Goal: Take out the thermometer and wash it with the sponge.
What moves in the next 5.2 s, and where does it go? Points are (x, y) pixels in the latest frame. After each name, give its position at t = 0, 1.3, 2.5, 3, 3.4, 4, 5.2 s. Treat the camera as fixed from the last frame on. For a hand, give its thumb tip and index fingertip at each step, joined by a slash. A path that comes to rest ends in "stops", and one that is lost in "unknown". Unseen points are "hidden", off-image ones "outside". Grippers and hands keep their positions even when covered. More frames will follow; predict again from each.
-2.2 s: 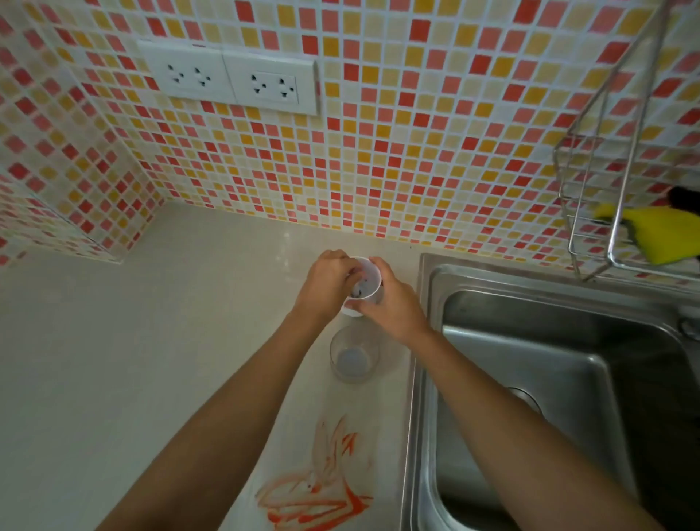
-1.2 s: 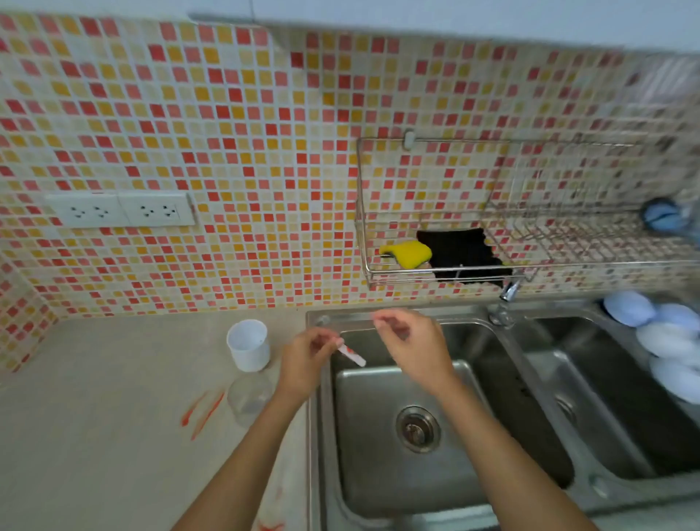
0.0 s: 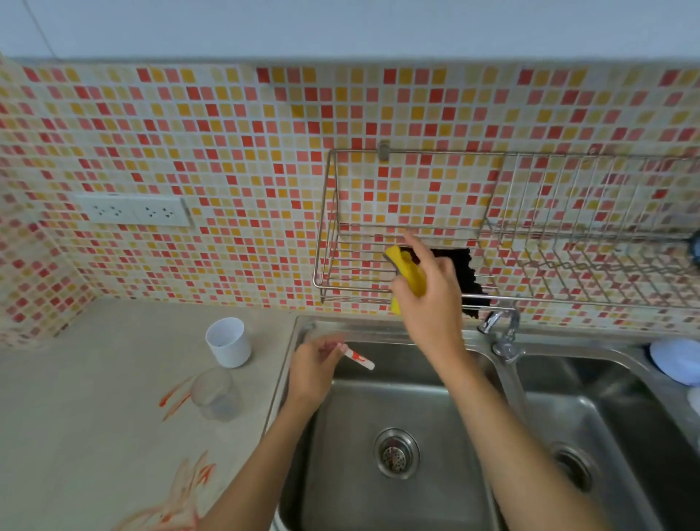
small white stick thermometer: (357, 357) (423, 373) (429, 366) (428, 362) (428, 359) (425, 362) (464, 365)
yellow sponge: (406, 274) (438, 375) (444, 363) (432, 360) (439, 356) (443, 364) (477, 384)
left hand: (343, 346)/(343, 342) (413, 361)/(409, 369) (420, 364)/(421, 366) (420, 361)/(419, 354) (428, 366)/(427, 351) (421, 361)/(419, 354) (450, 365)/(445, 359)
right hand: (394, 273)/(406, 232) (433, 390)/(434, 361) (442, 371)/(440, 355) (429, 380)/(431, 350) (436, 359)/(435, 351) (439, 371)/(436, 350) (475, 396)/(479, 370)

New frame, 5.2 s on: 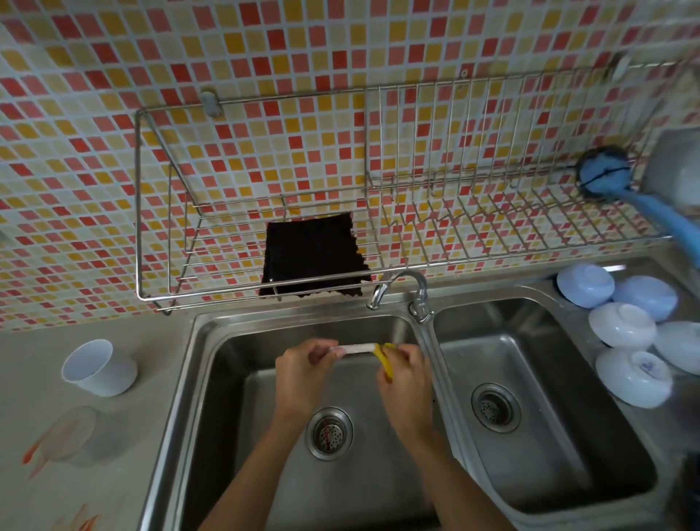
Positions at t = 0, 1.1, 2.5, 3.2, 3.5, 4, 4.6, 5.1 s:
small white stick thermometer: (357, 348) (391, 316) (318, 351) (309, 364) (357, 348) (374, 334) (312, 358) (313, 364)
yellow sponge: (384, 358) (410, 331) (375, 360) (379, 351) (413, 356) (412, 377) (391, 343) (435, 328)
left hand: (342, 351)/(336, 345) (378, 319)/(377, 312) (299, 356)/(296, 348) (289, 369)/(288, 361) (343, 350)/(340, 341) (361, 337)/(359, 327) (298, 361)/(295, 353) (298, 365)/(294, 356)
right hand: (381, 372)/(383, 344) (402, 336)/(418, 302) (367, 331)/(359, 331) (381, 322)/(370, 336) (408, 336)/(403, 337) (406, 340)/(401, 344) (394, 328)/(388, 341) (436, 307)/(428, 312)

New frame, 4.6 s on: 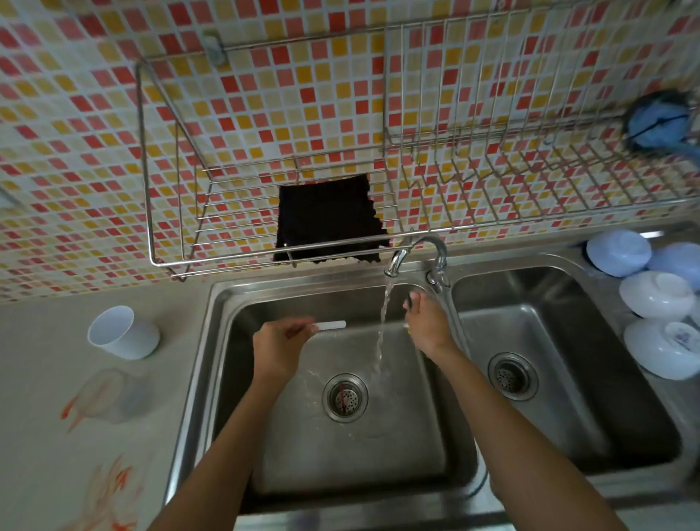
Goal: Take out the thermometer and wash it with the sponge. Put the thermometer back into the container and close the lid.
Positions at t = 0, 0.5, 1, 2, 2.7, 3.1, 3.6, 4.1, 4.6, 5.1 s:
small white stick thermometer: (328, 325) (329, 332) (320, 337) (258, 358) (82, 338) (96, 335) (108, 333) hidden hidden hidden
white cup-shaped lid: (124, 333) (124, 333) (124, 333) (124, 333) (124, 333) (124, 333) (125, 332) (140, 324) (144, 360) (74, 386)
clear plastic container: (110, 396) (110, 396) (110, 396) (110, 396) (110, 396) (110, 396) (110, 396) (110, 396) (111, 392) (96, 404)
yellow sponge: (408, 312) (454, 297) (452, 301) (275, 263) (226, 223) (236, 224) stops
left hand: (315, 328)/(311, 320) (314, 332)/(311, 324) (303, 329)/(304, 336) (246, 352)/(247, 348) (66, 327)/(73, 321) (51, 318)/(60, 310) (97, 319)/(110, 313) (67, 327)/(77, 310) (106, 425)/(104, 390) (110, 417)/(108, 382)
right hand: (412, 296)/(406, 309) (456, 275)/(447, 281) (460, 277)/(454, 280) (254, 282)/(274, 276) (204, 211)/(229, 222) (112, 339)/(117, 320) (100, 356)/(123, 312) (115, 352)/(143, 306) (136, 386)/(140, 338) (72, 410)/(52, 354)

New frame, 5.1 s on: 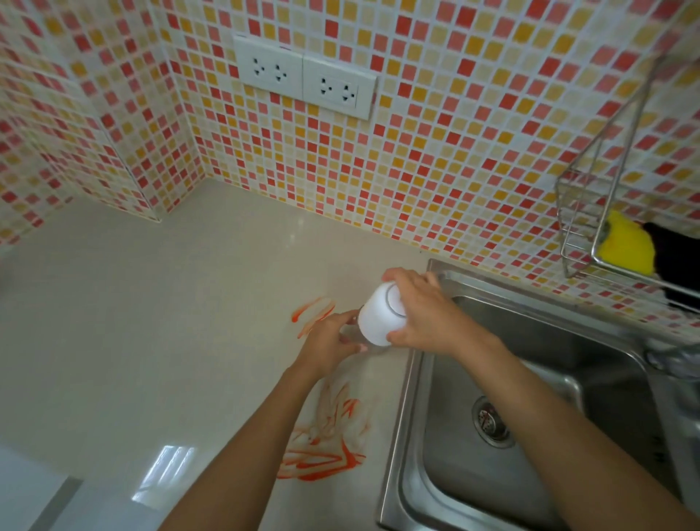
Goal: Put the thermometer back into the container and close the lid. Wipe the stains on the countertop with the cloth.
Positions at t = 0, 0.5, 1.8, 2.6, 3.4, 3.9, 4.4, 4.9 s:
black cloth: (677, 264) (677, 264) (641, 261) (620, 255) (671, 224) (474, 355) (376, 415) (380, 441)
left hand: (367, 349)/(365, 314) (370, 349)/(364, 308) outside (685, 297)/(664, 231) (667, 335)/(648, 263) (406, 345)/(371, 282) (386, 360)/(368, 301) (389, 354)/(371, 300)
right hand: (388, 337)/(383, 276) (372, 349)/(374, 288) outside (645, 277)/(657, 268) outside (546, 360)/(531, 340) (357, 418)/(361, 403) (347, 419)/(358, 405)

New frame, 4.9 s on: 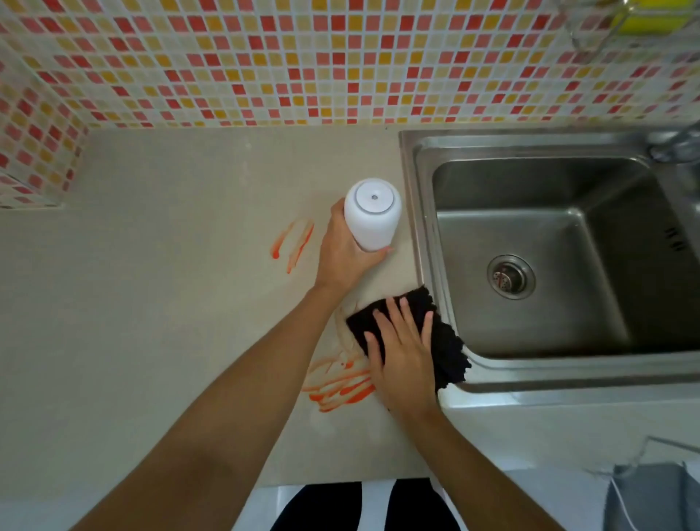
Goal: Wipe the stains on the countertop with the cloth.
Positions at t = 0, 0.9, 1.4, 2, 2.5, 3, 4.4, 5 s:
white cup-shaped lid: (373, 212) (172, 239) (120, 265) (146, 250) (120, 237) (149, 192) (124, 227) (122, 251)
black cloth: (410, 337) (373, 281) (334, 281) (334, 272) (291, 275) (296, 315) (299, 171) (296, 176)
left hand: (393, 250)/(351, 200) (234, 264)/(173, 235) (188, 285)/(117, 258) (202, 270)/(128, 243) (182, 255)/(109, 230) (206, 211)/(136, 191) (182, 245)/(112, 215) (178, 268)/(106, 239)
right hand: (373, 331)/(378, 314) (323, 279)/(340, 252) (289, 282)/(304, 253) (302, 266)/(296, 241) (246, 277)/(249, 244) (252, 317)/(247, 281) (264, 170)/(269, 147) (257, 173)/(267, 149)

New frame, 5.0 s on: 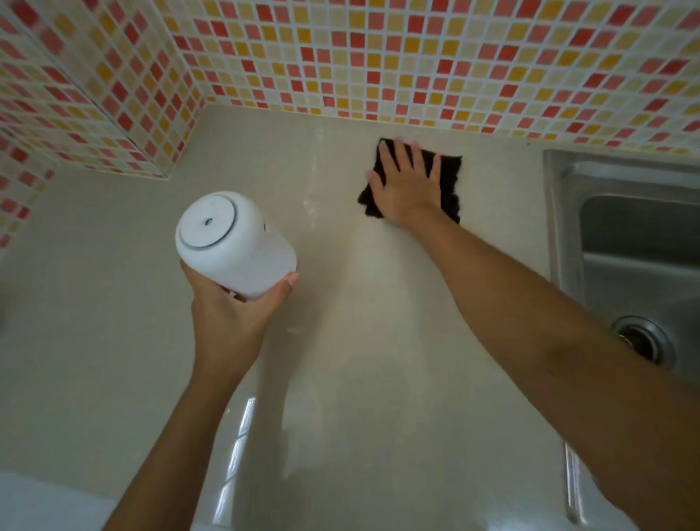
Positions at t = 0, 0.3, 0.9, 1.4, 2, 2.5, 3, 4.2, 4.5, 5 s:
white cup-shaped lid: (234, 243) (232, 237) (246, 229) (291, 209) (272, 196) (276, 185) (245, 161) (345, 195) (398, 252) (401, 275)
black cloth: (413, 184) (380, 331) (418, 185) (505, 238) (339, 382) (353, 377) (375, 238) (465, 353) (520, 340) (528, 343)
left hand: (293, 276)/(221, 227) (289, 271)/(211, 223) (300, 265)/(226, 221) (339, 248)/(271, 202) (324, 238)/(251, 193) (329, 225)/(254, 179) (302, 198)/(225, 151) (388, 232)/(326, 191) (438, 295)/(376, 236) (438, 321)/(381, 254)
right hand: (374, 174)/(387, 148) (334, 333)/(330, 291) (384, 173)/(391, 149) (464, 221)/(472, 193) (288, 378)/(289, 333) (302, 371)/(305, 326) (330, 227)/(335, 195) (415, 357)/(406, 313) (473, 322)/(479, 284) (559, 334)/(572, 308)

